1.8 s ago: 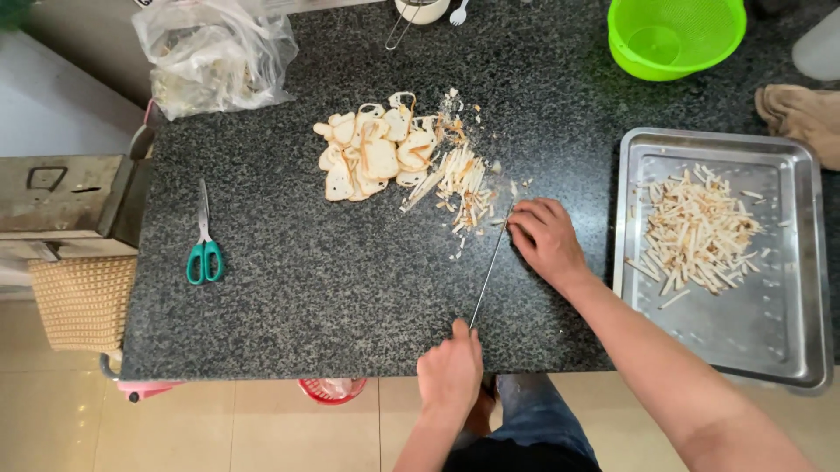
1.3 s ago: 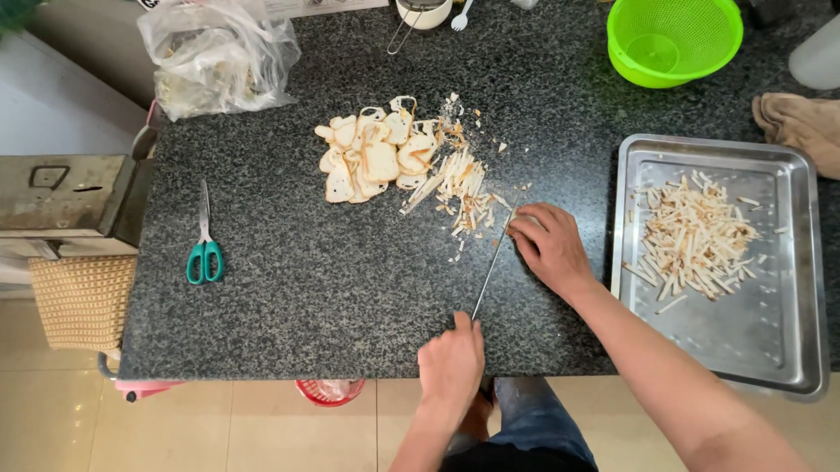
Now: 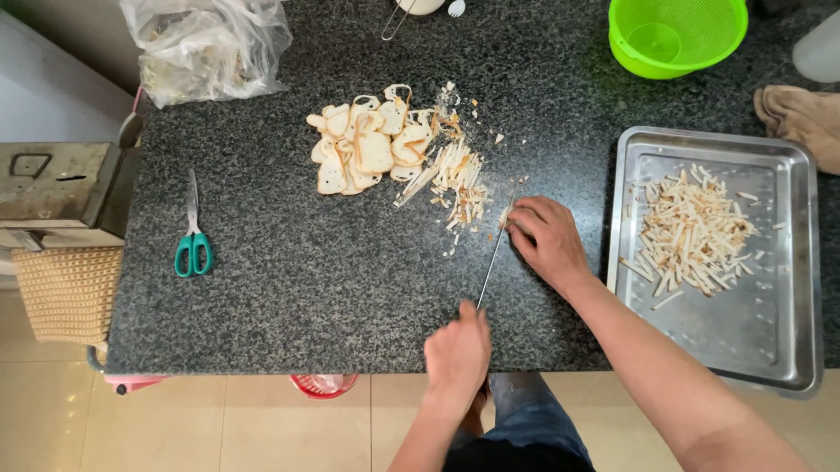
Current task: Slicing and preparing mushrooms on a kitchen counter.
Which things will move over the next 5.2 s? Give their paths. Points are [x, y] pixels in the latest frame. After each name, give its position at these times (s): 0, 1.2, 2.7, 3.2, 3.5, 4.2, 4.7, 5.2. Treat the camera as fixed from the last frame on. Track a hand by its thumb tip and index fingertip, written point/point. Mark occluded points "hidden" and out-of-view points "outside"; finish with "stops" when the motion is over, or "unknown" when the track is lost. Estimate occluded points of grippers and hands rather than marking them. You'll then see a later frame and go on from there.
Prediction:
kitchen knife: [491, 267] [494, 270] [493, 279] [492, 276] [497, 267] [481, 297] [498, 278] [496, 279]
left hand: [479, 313]/[467, 324] [483, 319]/[469, 323] [481, 327]/[468, 335] [479, 324]/[469, 330] [485, 314]/[473, 322] [468, 348]/[454, 352] [486, 327]/[473, 333] [486, 326]/[473, 332]

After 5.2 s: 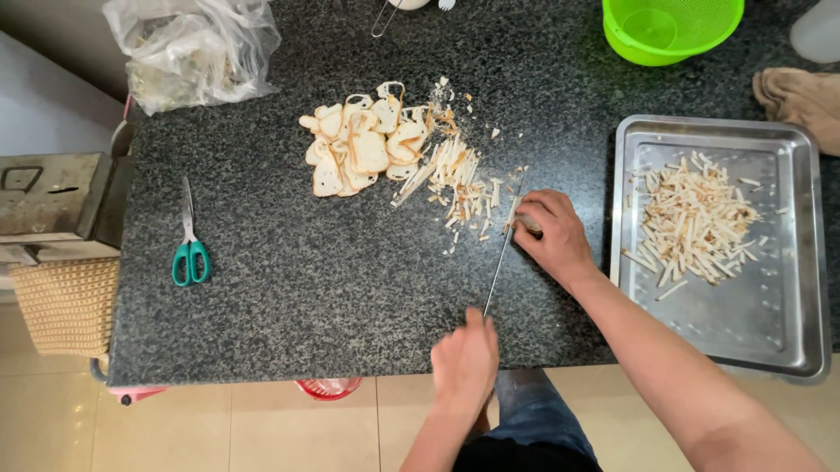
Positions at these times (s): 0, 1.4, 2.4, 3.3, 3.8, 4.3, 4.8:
kitchen knife: [496, 275] [499, 275] [495, 284] [485, 309] [503, 272] [501, 268] [504, 265]
left hand: [487, 323]/[474, 330] [487, 324]/[473, 330] [484, 333]/[471, 340] [473, 364]/[459, 372] [492, 324]/[479, 331] [489, 319]/[476, 325] [494, 315]/[480, 322]

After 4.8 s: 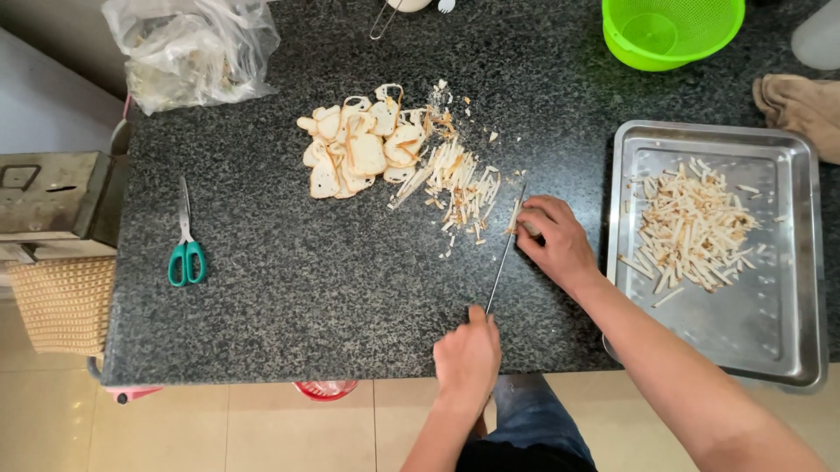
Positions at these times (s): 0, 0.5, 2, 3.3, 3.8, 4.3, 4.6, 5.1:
kitchen knife: [500, 270] [494, 291] [499, 278] [486, 307] [456, 287] [457, 273] [474, 269] [477, 266]
small stack of mushroom slices: [520, 218] [520, 219] [524, 217] [526, 216] [525, 215] [498, 208] stops
left hand: [489, 320]/[475, 327] [483, 340]/[471, 347] [486, 326]/[475, 339] [471, 363]/[457, 369] [446, 335]/[437, 347] [448, 316]/[439, 329] [462, 316]/[448, 323] [463, 317]/[451, 325]
right hand: [521, 230]/[522, 220] [522, 231]/[523, 223] [525, 230]/[526, 217] [527, 229]/[527, 220] [525, 232]/[526, 221] [501, 219]/[502, 216] [501, 221]/[500, 208] [502, 219]/[501, 208]

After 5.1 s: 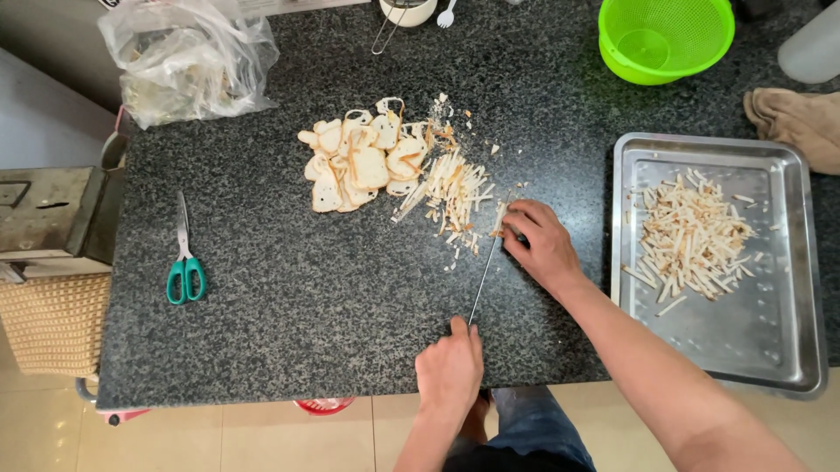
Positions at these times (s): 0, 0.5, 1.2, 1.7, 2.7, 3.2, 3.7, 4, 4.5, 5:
kitchen knife: [483, 279] [484, 283] [477, 305] [467, 315] [490, 272] [483, 290] [477, 310] [474, 308] [491, 280] [489, 280]
left hand: [470, 330]/[458, 339] [475, 334]/[460, 335] [467, 359]/[453, 364] [457, 367]/[446, 378] [482, 320]/[468, 328] [474, 340]/[460, 348] [466, 364]/[454, 373] [462, 362]/[450, 370] [481, 328]/[468, 337] [479, 330]/[465, 335]

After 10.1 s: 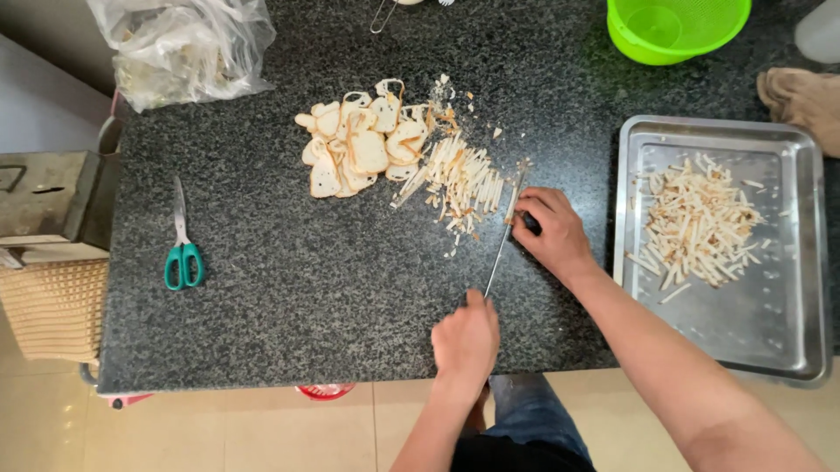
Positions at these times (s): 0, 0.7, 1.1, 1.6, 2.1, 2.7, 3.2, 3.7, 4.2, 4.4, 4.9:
kitchen knife: [499, 257] [476, 297] [494, 270] [492, 273] [495, 267] [489, 283] [477, 295] [499, 269] [502, 260] [493, 281] [489, 290]
left hand: [487, 306]/[473, 307] [463, 348]/[452, 357] [482, 319]/[467, 323] [479, 322]/[465, 330] [480, 317]/[465, 317] [476, 336]/[461, 335] [465, 346]/[451, 354] [486, 318]/[471, 325] [489, 309]/[476, 315] [479, 333]/[465, 341] [475, 342]/[460, 346]

